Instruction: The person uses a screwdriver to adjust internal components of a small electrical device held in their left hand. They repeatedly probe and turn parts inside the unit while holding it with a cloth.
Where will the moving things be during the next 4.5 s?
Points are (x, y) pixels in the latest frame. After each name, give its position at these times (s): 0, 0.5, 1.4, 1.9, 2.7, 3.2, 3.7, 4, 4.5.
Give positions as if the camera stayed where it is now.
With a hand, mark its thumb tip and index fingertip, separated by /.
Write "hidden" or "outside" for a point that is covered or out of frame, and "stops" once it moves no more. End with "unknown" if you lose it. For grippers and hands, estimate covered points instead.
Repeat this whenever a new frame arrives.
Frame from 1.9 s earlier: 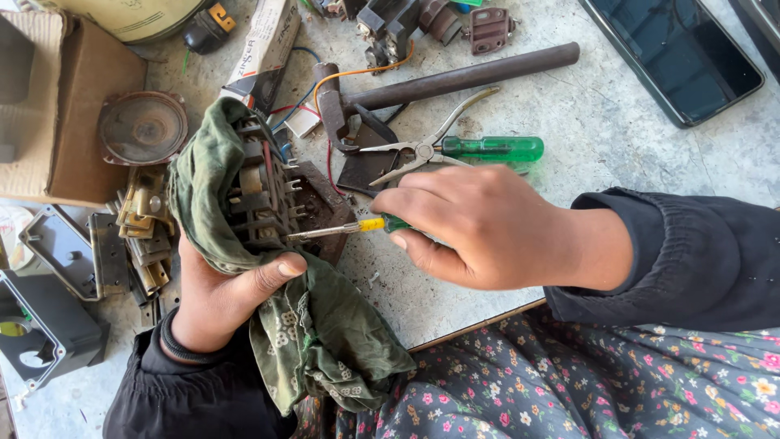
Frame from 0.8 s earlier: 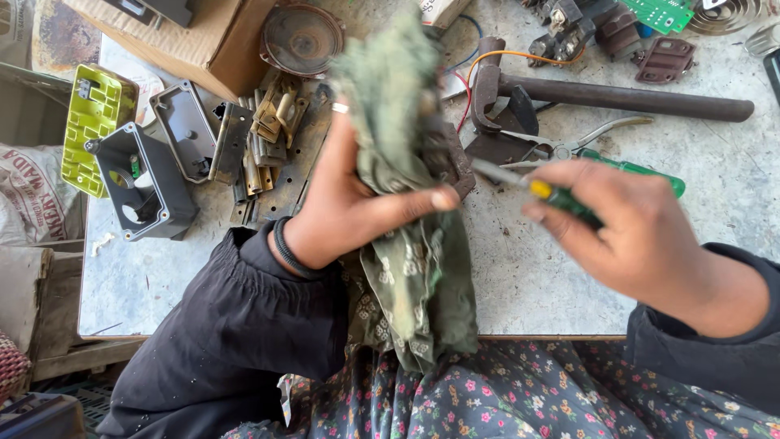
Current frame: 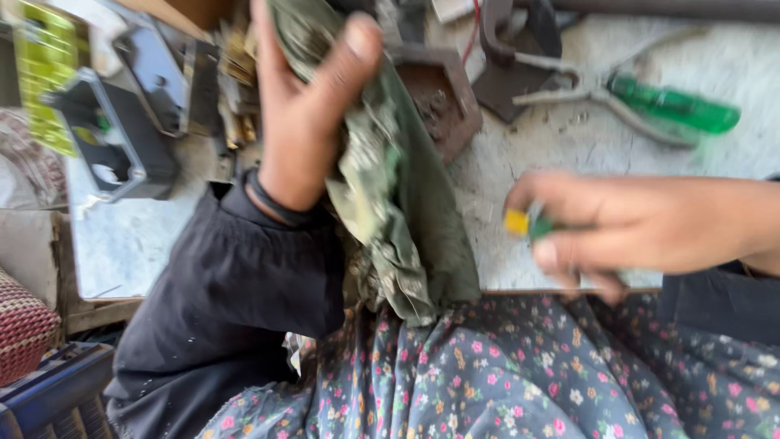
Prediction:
green screwdriver with yellow collar: (526, 224) (566, 120) (523, 179) (516, 175) (514, 178) (520, 189) (544, 177) (533, 182) (542, 162)
dark electrical contactor with coil: (380, 57) (348, 43) (404, 73) (412, 87) (426, 92) (433, 113) (428, 120) stops
green patterned cloth: (384, 171) (374, 193) (353, 198) (359, 205) (380, 200) (409, 219) (412, 219) (417, 216) (415, 223)
left hand: (364, 55)/outside (308, 52)/(326, 21) (300, 84)/(356, 45) (322, 95)/(382, 47) (366, 128)/(393, 55) (425, 195)/(435, 57) (440, 198)/(411, 65) (431, 200)/(411, 62) (428, 216)/(413, 77)
right hand: (545, 255)/(515, 229) (565, 150)/(544, 125) (545, 211)/(520, 166) (539, 213)/(505, 161) (535, 212)/(506, 155) (532, 219)/(491, 167) (571, 204)/(511, 156) (548, 206)/(510, 165) (568, 200)/(517, 157)

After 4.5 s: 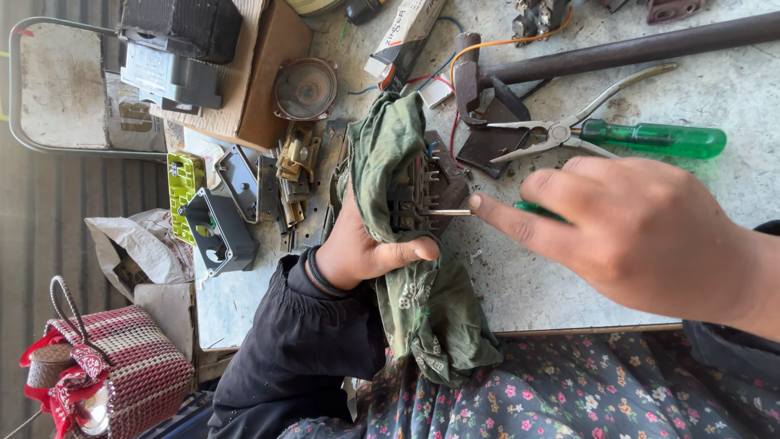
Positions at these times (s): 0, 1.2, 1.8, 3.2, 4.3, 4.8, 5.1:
left hand: (432, 263)/(405, 148) (445, 266)/(415, 146) (446, 266)/(415, 142) (443, 267)/(415, 142) (413, 258)/(430, 185) (427, 266)/(434, 192) (432, 265)/(432, 171)
right hand: (560, 238)/(492, 207) (535, 233)/(541, 198) (537, 241)/(531, 195) (530, 238)/(543, 184) (556, 236)/(520, 189) (540, 245)/(523, 195) (538, 247)/(548, 190)

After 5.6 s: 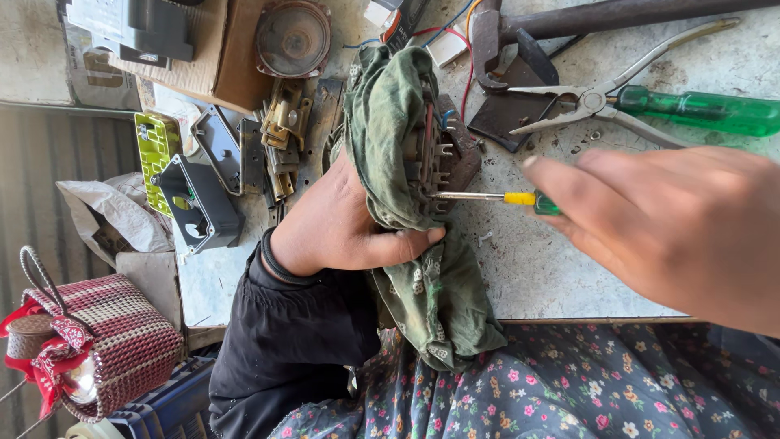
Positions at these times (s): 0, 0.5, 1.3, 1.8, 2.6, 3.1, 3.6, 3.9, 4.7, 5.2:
green screwdriver with yellow collar: (531, 199) (553, 173) (546, 177) (589, 102) (562, 163) (528, 201) (532, 192) (535, 179) (563, 206) (563, 189)
dark electrical contactor with coil: (425, 155) (389, 139) (333, 94) (327, 107) (377, 127) (426, 151) (447, 129) (452, 120) (455, 147) (444, 138)
green patterned cloth: (420, 262) (418, 249) (377, 233) (344, 244) (366, 250) (393, 229) (387, 220) (397, 194) (393, 199) (391, 192)
left hand: (428, 244)/(433, 138) (431, 222)/(412, 133) (340, 176)/(317, 94) (263, 154)/(310, 87) (377, 243)/(341, 80) (435, 229)/(393, 83) (415, 203)/(388, 91) (440, 226)/(381, 74) (432, 219)/(361, 93) (420, 196)/(359, 92)
right hand: (561, 234)/(540, 170) (567, 199)/(555, 150) (550, 207)/(538, 169) (610, 126)/(582, 97) (593, 186)/(558, 145) (551, 232)/(513, 183) (550, 225)/(503, 167) (554, 209)/(503, 150) (591, 236)/(520, 177) (579, 204)/(527, 159)

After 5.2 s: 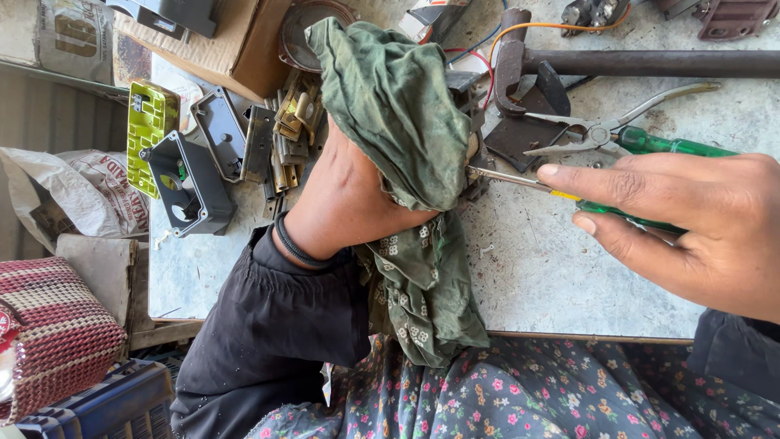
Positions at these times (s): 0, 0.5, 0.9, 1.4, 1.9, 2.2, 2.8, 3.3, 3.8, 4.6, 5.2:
green screwdriver with yellow collar: (575, 200) (554, 191) (557, 206) (570, 211) (536, 207) (558, 182) (559, 214) (538, 206) (549, 181) (568, 208) (538, 191)
dark electrical contactor with coil: (472, 144) (467, 148) (458, 147) (465, 152) (456, 139) (436, 143) (448, 149) (460, 139) (430, 141) (481, 152) (439, 136)
green patterned cloth: (414, 189) (413, 191) (412, 192) (416, 194) (412, 190) (399, 194) (409, 196) (419, 194) (402, 201) (426, 197) (403, 196)
left hand: (436, 197)/(404, 90) (434, 200)/(403, 95) (433, 208)/(439, 139) (439, 204)/(434, 123) (438, 205)/(452, 138) (438, 223)/(444, 136) (440, 213)/(452, 150) (449, 199)/(453, 136) (462, 227)/(443, 120) (452, 207)/(434, 109) (453, 214)/(424, 108)
right hand: (587, 215)/(547, 170) (569, 213)/(529, 179) (566, 232)/(532, 188) (575, 234)/(542, 192) (545, 229)/(521, 194) (564, 210)/(536, 167) (567, 243)/(539, 192) (547, 232)/(528, 195) (555, 210)/(530, 179) (573, 234)/(555, 191) (540, 218)/(514, 192)

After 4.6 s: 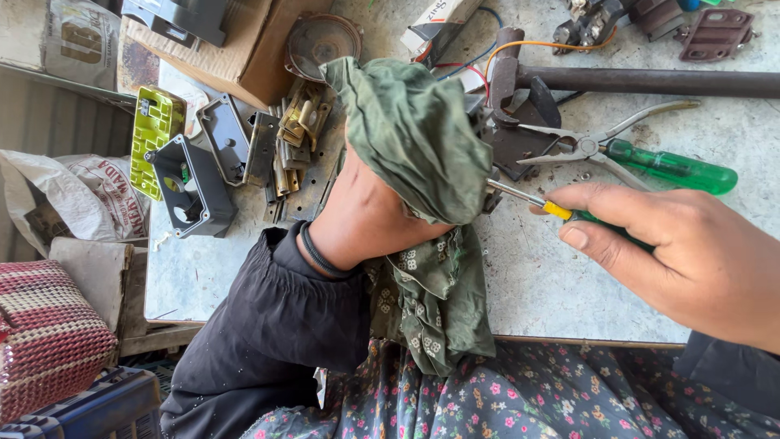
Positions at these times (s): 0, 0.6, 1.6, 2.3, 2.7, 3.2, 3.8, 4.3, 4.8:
green screwdriver with yellow collar: (567, 215) (539, 197) (560, 236) (547, 226) (544, 241) (547, 219) (548, 216) (563, 206) (567, 206)
dark electrical contactor with coil: (486, 159) (446, 143) (449, 167) (486, 198) (474, 208) (474, 182) (470, 178) stops
green patterned cloth: (433, 201) (411, 199) (400, 202) (441, 210) (441, 207) (440, 192) stops
left hand: (457, 212)/(443, 117) (457, 218)/(433, 116) (431, 209)/(447, 162) (459, 234)/(480, 130) (464, 231)/(478, 122) (473, 218)/(472, 94) (466, 221)/(463, 110) (471, 217)/(461, 107) (466, 219)/(456, 113)
right hand: (572, 239)/(554, 198) (541, 223)/(516, 198) (559, 245)/(540, 241) (564, 232)/(545, 245) (554, 265)/(531, 235) (566, 259)/(547, 210) (571, 249)/(579, 209) (572, 238)/(583, 191) (574, 240)/(572, 185)

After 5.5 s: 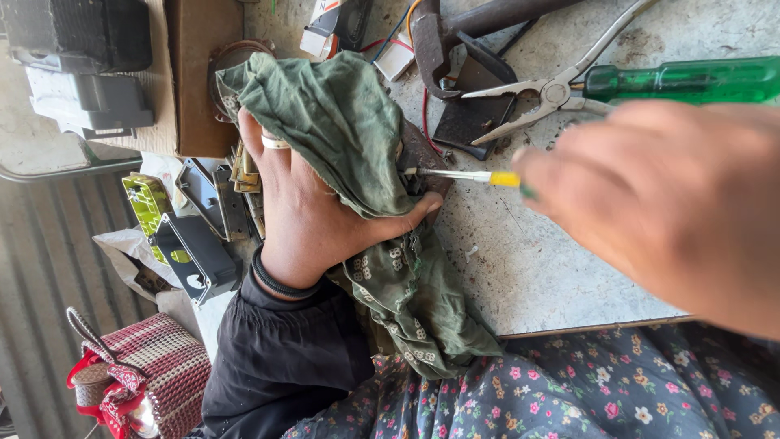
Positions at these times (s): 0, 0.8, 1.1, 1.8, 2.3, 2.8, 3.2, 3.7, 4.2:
green screwdriver with yellow collar: (516, 180) (516, 174) (524, 177) (510, 172) (515, 175) (521, 176) (506, 168) (521, 173) (522, 174)
left hand: (427, 207)/(363, 109) (431, 213)/(365, 105) (434, 212)/(362, 101) (432, 210)/(360, 103) (431, 210)/(351, 99) (432, 213)/(355, 98) (432, 211)/(353, 94) (430, 207)/(356, 97) (428, 209)/(358, 100)
right hand: (543, 204)/(534, 164) (539, 201)/(520, 160) (533, 206)/(521, 156) (544, 197)/(513, 157) (538, 202)/(513, 164) (535, 205)/(524, 154) (552, 203)/(513, 155) (551, 197)/(542, 159) (543, 200)/(526, 159)

